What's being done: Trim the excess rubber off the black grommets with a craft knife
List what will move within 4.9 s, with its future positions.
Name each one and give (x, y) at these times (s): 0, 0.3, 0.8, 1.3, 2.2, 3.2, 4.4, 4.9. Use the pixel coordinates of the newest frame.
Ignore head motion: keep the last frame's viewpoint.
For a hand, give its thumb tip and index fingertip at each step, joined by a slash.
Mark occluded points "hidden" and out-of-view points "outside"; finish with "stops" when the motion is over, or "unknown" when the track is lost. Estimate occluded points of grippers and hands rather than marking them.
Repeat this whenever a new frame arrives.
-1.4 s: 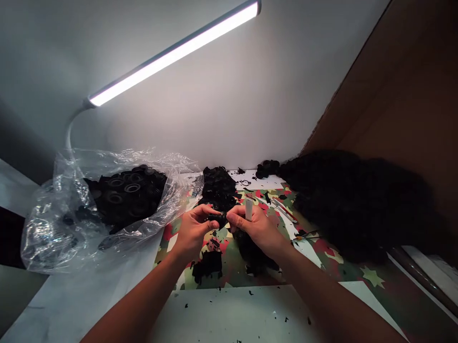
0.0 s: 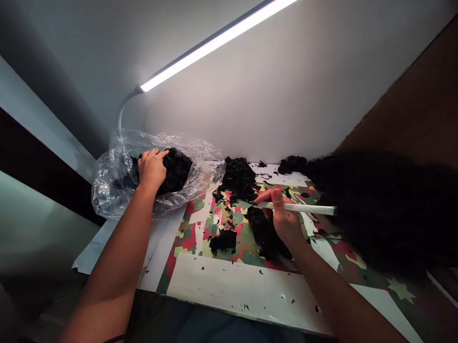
white-handled craft knife: (297, 208) (281, 214) (278, 229) (272, 232) (299, 219) hidden (272, 229) (268, 233)
black rubber grommet: (223, 241) (223, 241) (233, 205) (232, 208) (241, 203) (246, 212) (233, 210) (230, 211)
left hand: (173, 155)/(173, 153) (229, 212)/(226, 204) (240, 214)/(236, 201) (240, 213)/(234, 205) (235, 203)/(236, 189) (241, 213)/(245, 220) (234, 211)/(237, 209) (232, 211)/(237, 210)
right hand: (277, 189)/(258, 205) (255, 195)/(248, 199) (246, 208)/(249, 215) (243, 212)/(244, 219) (262, 200)/(257, 204) (250, 210)/(252, 210) (243, 212)/(246, 219) (240, 215)/(239, 221)

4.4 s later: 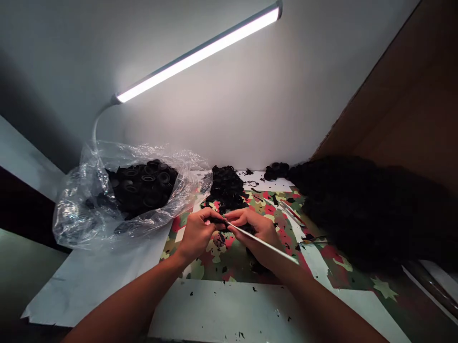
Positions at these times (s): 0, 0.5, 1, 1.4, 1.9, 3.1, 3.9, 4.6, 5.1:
white-handled craft knife: (262, 242) (258, 246) (266, 217) (272, 229) (268, 234) (276, 220) (265, 240) (277, 229) (267, 227)
black rubber grommet: (221, 223) (219, 224) (233, 222) (226, 217) (225, 220) (221, 214) (224, 218) (217, 210) (221, 215)
left hand: (223, 224)/(225, 222) (221, 225)/(225, 223) (231, 230)/(227, 219) (223, 220)/(221, 219) (223, 221)/(222, 220) (223, 218)/(219, 209) (226, 225)/(220, 224) (211, 204)/(219, 201) (229, 222)/(223, 204)
right hand: (232, 226)/(234, 233) (228, 229)/(228, 236) (243, 209)/(249, 219) (239, 221)/(244, 230) (235, 223)/(239, 233) (242, 211)/(246, 220) (234, 219)/(231, 226) (244, 214)/(250, 223) (235, 219)/(239, 230)

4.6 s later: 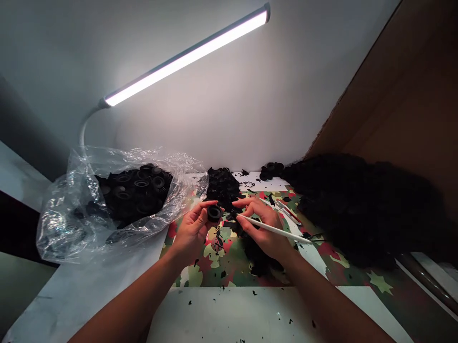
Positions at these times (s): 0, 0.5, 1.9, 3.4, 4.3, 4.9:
white-handled craft knife: (275, 230) (265, 229) (232, 247) (247, 238) (283, 203) (281, 227)
black rubber grommet: (213, 213) (217, 218) (225, 230) (224, 222) (222, 242) (218, 232)
left hand: (208, 207)/(215, 204) (226, 226)/(220, 207) (230, 233)/(232, 227) (226, 226)/(223, 225) (234, 248)/(227, 245) (228, 237)/(223, 234)
right hand: (241, 216)/(248, 225) (232, 222)/(236, 234) (234, 230)/(233, 229) (227, 223)/(227, 222) (251, 200)/(254, 215) (251, 212)/(236, 218)

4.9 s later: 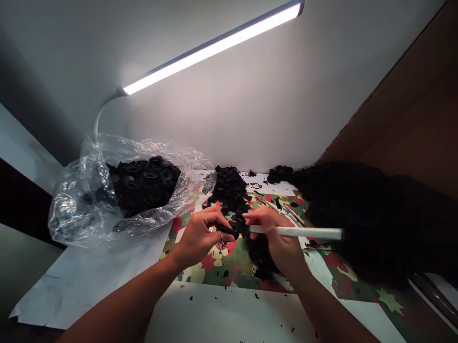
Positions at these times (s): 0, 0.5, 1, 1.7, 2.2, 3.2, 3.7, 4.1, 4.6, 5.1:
white-handled craft knife: (295, 232) (274, 257) (253, 274) (290, 232) (257, 259) (264, 258) (271, 252) (296, 232) (291, 229) (279, 248)
black rubber grommet: (225, 231) (222, 226) (223, 226) (226, 220) (228, 219) (229, 220) (229, 219) (213, 210) hidden hidden
left hand: (235, 237)/(231, 233) (228, 230)/(228, 231) (227, 230)/(225, 229) (230, 229)/(228, 214) (236, 229)/(230, 215) (236, 231)/(232, 210) (234, 227)/(229, 216) (218, 212)/(222, 206) (160, 159)/(164, 157) (263, 243)/(260, 232)
right hand: (263, 214)/(245, 219) (236, 238)/(240, 245) (237, 232)/(226, 228) (260, 205)/(256, 208) (235, 226)/(230, 225) (235, 226)/(232, 227) (237, 222)/(236, 234) (262, 208)/(245, 221) (268, 206)/(271, 217) (259, 227)/(275, 232)

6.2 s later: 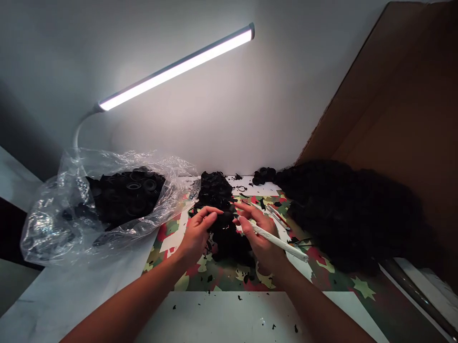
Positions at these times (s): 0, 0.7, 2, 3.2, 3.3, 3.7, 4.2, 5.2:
white-handled craft knife: (276, 241) (264, 246) (269, 228) (230, 243) (232, 240) (240, 232) (247, 227) (229, 244)
black rubber sheet of grommets: (230, 240) (230, 242) (239, 254) stops
black rubber grommet: hidden hidden (216, 216) (221, 221) (221, 222) (224, 224) (226, 222) (223, 229)
left hand: (215, 215)/(221, 212) (227, 227)/(222, 219) (221, 219)/(218, 206) (222, 220)/(223, 214) (222, 219)/(223, 214) (224, 220)/(227, 216) (226, 227)/(226, 217) (219, 235)/(236, 224)
right hand: (241, 216)/(235, 212) (233, 226)/(235, 230) (244, 214)/(247, 221) (227, 230)/(227, 225) (231, 229)/(227, 224) (232, 225)/(230, 224) (239, 216)/(232, 220) (232, 232)/(232, 240)

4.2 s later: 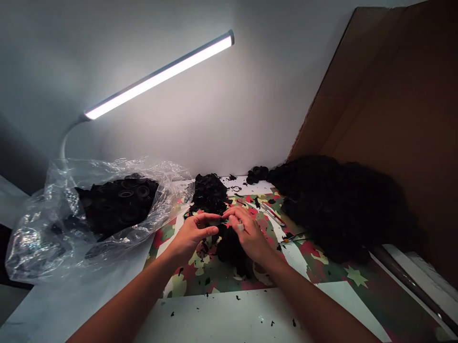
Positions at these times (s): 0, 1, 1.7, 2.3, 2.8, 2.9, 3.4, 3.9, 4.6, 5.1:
white-handled craft knife: (240, 227) (224, 245) (226, 259) (217, 262) (225, 252) (229, 244) (229, 229) (237, 227) (231, 238) (230, 239)
black rubber sheet of grommets: (234, 252) (234, 256) (236, 261) (228, 263) (240, 268) (239, 264) (235, 261) stops
black rubber grommet: (220, 223) (218, 230) (217, 231) (202, 215) (180, 200) (190, 204) (217, 224) (216, 226) (216, 229) (220, 231)
left hand: (220, 228)/(220, 218) (214, 237)/(230, 225) (220, 230)/(220, 236) (200, 207)/(207, 210) (177, 195)/(184, 194) (190, 203)/(194, 199) (215, 219)/(215, 218) (222, 233)/(224, 218) (221, 232)/(222, 230) (219, 234)/(222, 241)
right hand: (232, 216)/(226, 221) (227, 232)/(228, 241) (224, 237)/(225, 248) (217, 245)/(221, 251) (232, 246)/(233, 247) (231, 240)/(233, 244) (227, 224)/(222, 222) (222, 229)/(227, 235) (223, 228)/(223, 229) (234, 236)/(232, 238)

